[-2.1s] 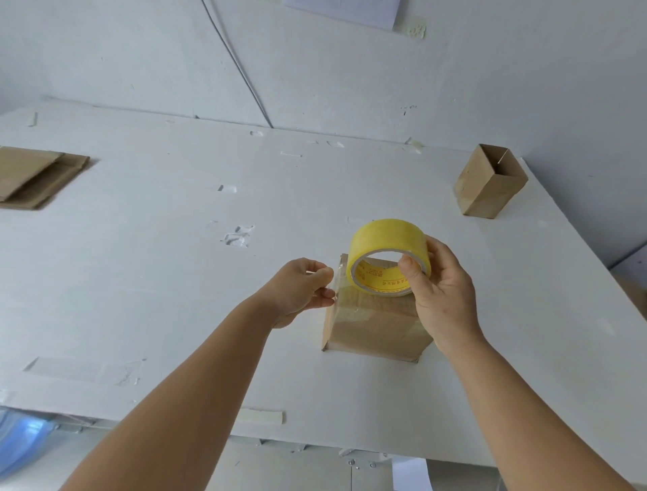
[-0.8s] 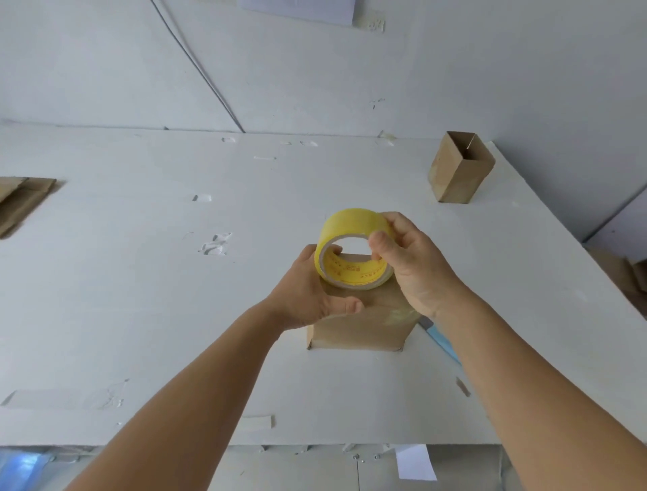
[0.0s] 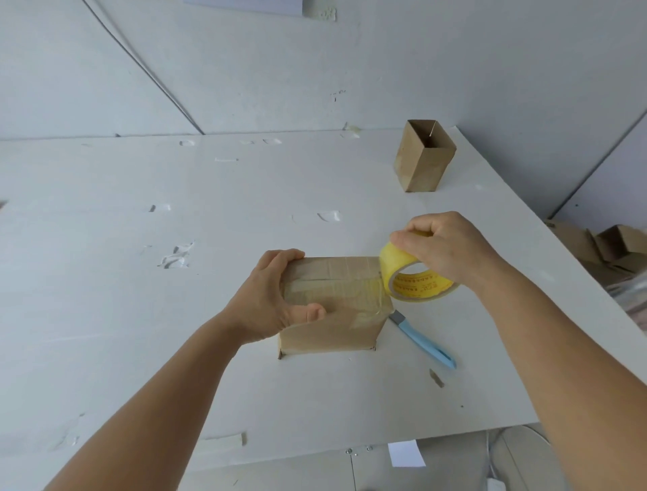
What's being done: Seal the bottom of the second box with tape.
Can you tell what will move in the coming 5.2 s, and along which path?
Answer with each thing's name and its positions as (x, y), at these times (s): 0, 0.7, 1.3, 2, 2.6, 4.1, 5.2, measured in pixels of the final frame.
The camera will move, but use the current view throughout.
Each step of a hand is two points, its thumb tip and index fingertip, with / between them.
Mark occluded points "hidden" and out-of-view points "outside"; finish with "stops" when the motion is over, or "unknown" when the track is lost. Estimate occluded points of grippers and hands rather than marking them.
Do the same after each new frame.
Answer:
yellow tape roll: (419, 266) (418, 295) (409, 296) (414, 299) (422, 282) (429, 278) (434, 265)
taped cardboard box: (332, 305) (337, 305) (326, 298) (316, 310) (325, 328) stops
blue-handled knife: (417, 337) (417, 337) (417, 337) (417, 337) (417, 337) (439, 335) (436, 343)
left hand: (328, 311)/(306, 248) (332, 310)/(303, 244) (409, 302)/(385, 242) (385, 275)/(369, 265) (400, 284)/(404, 285) (407, 280)/(410, 276) (416, 275)/(414, 270)
right hand: (393, 232)/(400, 248) (390, 265)/(400, 281) (389, 264)/(393, 280) (402, 268)/(416, 290) (414, 279)/(436, 242) (447, 324)/(420, 281) (394, 292)/(384, 303)

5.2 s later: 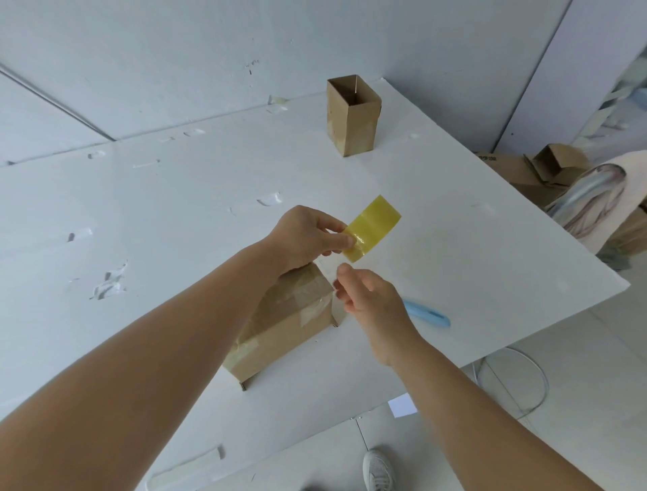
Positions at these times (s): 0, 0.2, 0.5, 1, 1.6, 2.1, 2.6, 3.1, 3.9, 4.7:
yellow tape roll: (371, 228) (372, 229) (368, 207) (280, 200) (251, 206) (207, 199) (228, 195) (260, 186) (315, 198) (329, 237)
taped cardboard box: (280, 322) (280, 322) (280, 323) (267, 313) (264, 310) (257, 299) (271, 308) stops
left hand: (356, 242)/(353, 238) (356, 243)/(353, 236) (356, 227)/(354, 224) (268, 222)/(273, 220) (244, 227)/(244, 221) (217, 225)/(219, 219) (215, 224)/(225, 213) (238, 226)/(234, 232) (195, 218)/(196, 232) (195, 248)/(197, 261)
right hand: (336, 265)/(333, 278) (324, 258)/(324, 274) (325, 267)/(323, 280) (316, 265)/(322, 278) (333, 272)/(321, 271) (294, 232)/(274, 224) (256, 190)/(261, 172) (274, 159)/(278, 137) (292, 161)/(300, 167) (298, 217)/(310, 219)

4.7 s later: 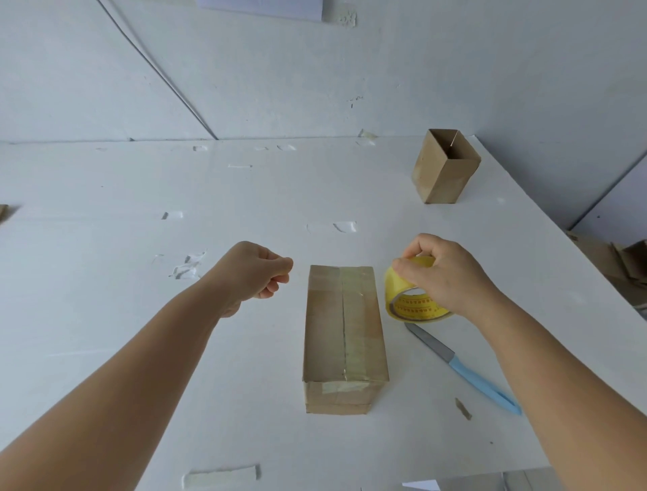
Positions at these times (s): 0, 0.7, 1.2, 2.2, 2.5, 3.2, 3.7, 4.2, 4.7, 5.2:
yellow tape roll: (420, 289) (403, 303) (403, 306) (411, 309) (419, 301) (423, 291) (431, 279) (431, 281) (426, 279) (439, 265)
taped cardboard box: (345, 339) (345, 339) (340, 343) (341, 344) (345, 345) (370, 365) stops
blue-handled knife: (461, 368) (461, 368) (461, 368) (461, 368) (461, 368) (461, 368) (460, 361) (464, 356) (465, 347) (436, 360)
left hand: (287, 263)/(286, 275) (309, 280)/(310, 289) (306, 269)/(315, 296) (383, 296)/(376, 268) (382, 296)/(371, 274) (407, 292)/(415, 291) (404, 285)/(410, 281) (399, 282)/(412, 281) (401, 280)/(407, 276) (410, 274)/(413, 266)
right hand: (393, 260)/(404, 265) (376, 276)/(386, 280) (378, 277)/(388, 281) (398, 281)/(396, 282) (405, 274)/(404, 279) (418, 260)/(418, 262) (434, 352)/(444, 326) (466, 345)/(453, 344) (462, 327)/(435, 304) (432, 343)/(409, 340)

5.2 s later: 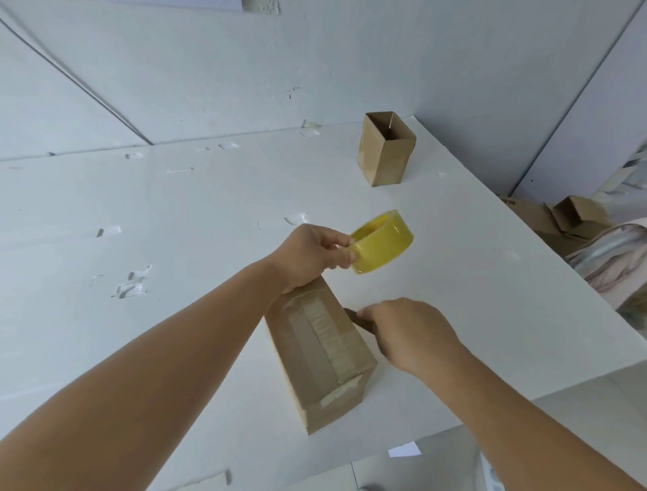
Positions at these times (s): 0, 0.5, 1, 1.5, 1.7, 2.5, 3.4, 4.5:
yellow tape roll: (380, 242) (373, 241) (372, 245) (362, 228) (344, 208) (286, 229) (321, 216) (381, 270)
taped cardboard box: (320, 352) (320, 352) (320, 352) (317, 352) (313, 352) (312, 353) (301, 303) (301, 303)
blue-handled knife: (386, 333) (400, 318) (404, 329) stops
left hand: (355, 255)/(357, 247) (353, 258)/(352, 248) (353, 260)/(352, 251) (345, 244)/(344, 238) (332, 229)/(334, 224) (279, 262)/(283, 253) (286, 228)/(301, 219) (256, 288)/(257, 304)
right hand: (383, 317)/(363, 319) (374, 305)/(375, 279) (324, 272)/(319, 290) (324, 271)/(323, 288) (322, 274)/(323, 293) (325, 282)/(317, 299) (349, 173)/(335, 175) (349, 236)/(373, 251)

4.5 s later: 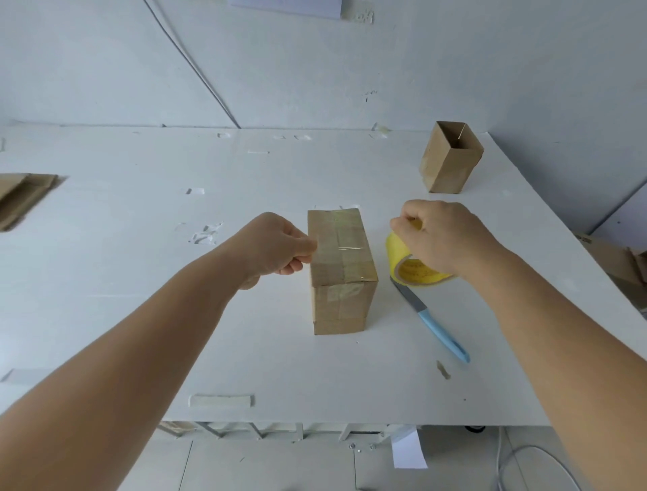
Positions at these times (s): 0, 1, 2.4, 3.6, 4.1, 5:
yellow tape roll: (420, 253) (426, 270) (404, 287) (418, 286) (423, 273) (441, 253)
left hand: (308, 245)/(306, 256) (290, 266)/(286, 274) (288, 280)/(308, 271) (386, 279)/(399, 249) (408, 273)/(403, 268) (414, 260)/(421, 259)
right hand: (396, 217)/(415, 235) (397, 242)/(427, 254) (377, 260)/(390, 276) (396, 263)/(414, 274) (406, 245)/(424, 263) (428, 320)/(422, 303)

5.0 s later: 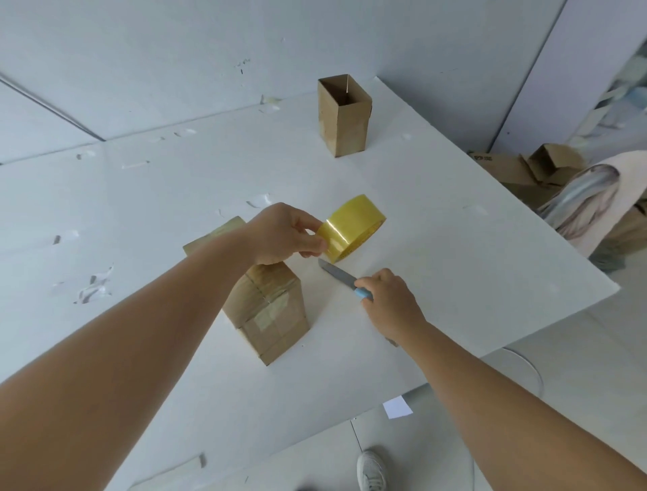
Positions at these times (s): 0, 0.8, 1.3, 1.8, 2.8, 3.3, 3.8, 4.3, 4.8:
yellow tape roll: (351, 229) (347, 231) (346, 227) (348, 205) (306, 160) (267, 184) (264, 184) (274, 191) (309, 183)
blue-handled knife: (366, 294) (382, 310) (372, 302) (358, 317) stops
left hand: (327, 245)/(333, 241) (328, 243)/(330, 242) (329, 241)/(332, 241) (332, 227)/(334, 221) (303, 188)/(304, 182) (263, 217)/(263, 206) (261, 213)/(262, 204) (267, 218)/(268, 209) (292, 214)/(298, 192)
right hand: (366, 293)/(356, 278) (380, 294)/(347, 265) (368, 278)/(333, 244) (363, 306)/(338, 290) (304, 252)/(308, 268) (308, 281)/(306, 275) (295, 302)/(301, 266) (292, 291)/(313, 255) (303, 206)/(306, 220)

